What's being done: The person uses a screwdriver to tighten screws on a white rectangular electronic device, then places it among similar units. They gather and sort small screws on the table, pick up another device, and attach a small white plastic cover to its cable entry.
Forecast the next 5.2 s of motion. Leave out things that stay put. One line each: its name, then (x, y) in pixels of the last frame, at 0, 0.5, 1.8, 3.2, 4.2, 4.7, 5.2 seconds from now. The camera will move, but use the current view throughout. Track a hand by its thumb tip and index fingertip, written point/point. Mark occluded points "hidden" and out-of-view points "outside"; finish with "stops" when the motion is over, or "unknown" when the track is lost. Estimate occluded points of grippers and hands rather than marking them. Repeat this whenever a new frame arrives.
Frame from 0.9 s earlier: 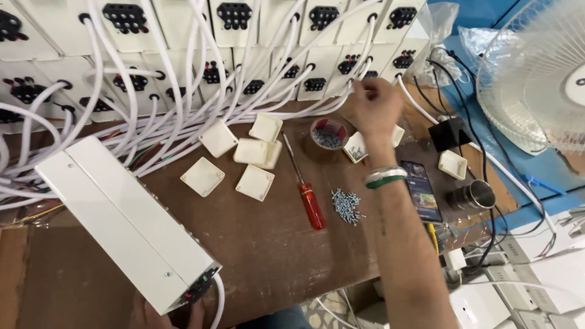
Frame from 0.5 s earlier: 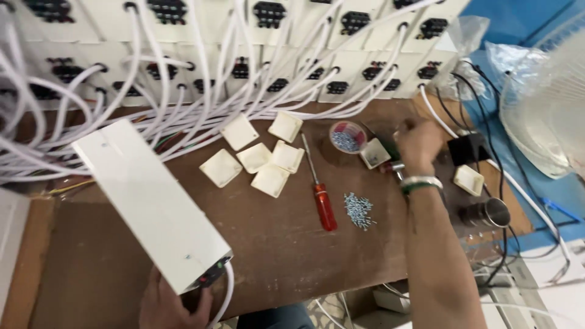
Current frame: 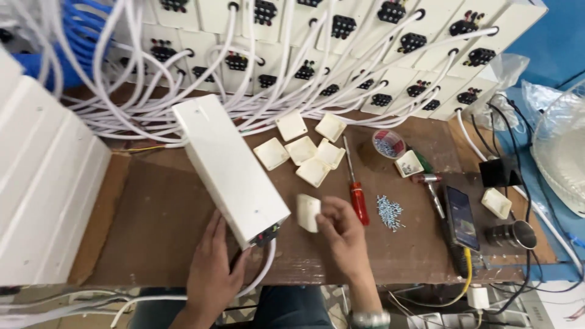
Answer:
small white plastic cover: (309, 213) (305, 152) (291, 313) (253, 319) (258, 318) (261, 317) (262, 324)
left hand: (247, 249)/(218, 213) (244, 251)/(215, 215) (276, 305)/(287, 298) (246, 316)/(248, 297) (256, 319)/(258, 300) (257, 315)/(259, 298) (257, 321)/(260, 304)
right hand: (324, 212)/(327, 198) (312, 157)/(316, 152) (370, 263)/(374, 255) (305, 296)/(305, 289) (311, 300)/(315, 290) (303, 302)/(304, 292) (301, 298)/(305, 293)

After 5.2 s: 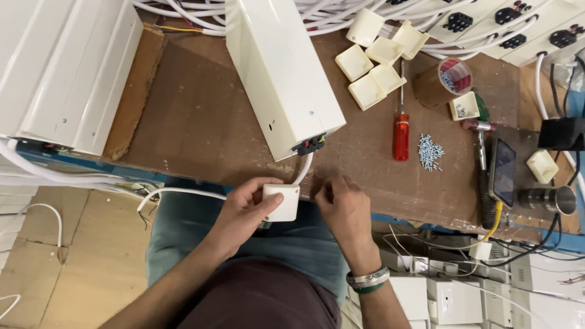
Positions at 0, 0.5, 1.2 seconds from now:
right hand: (323, 188)/(328, 185) (338, 190)/(340, 182) (325, 184)/(330, 177)

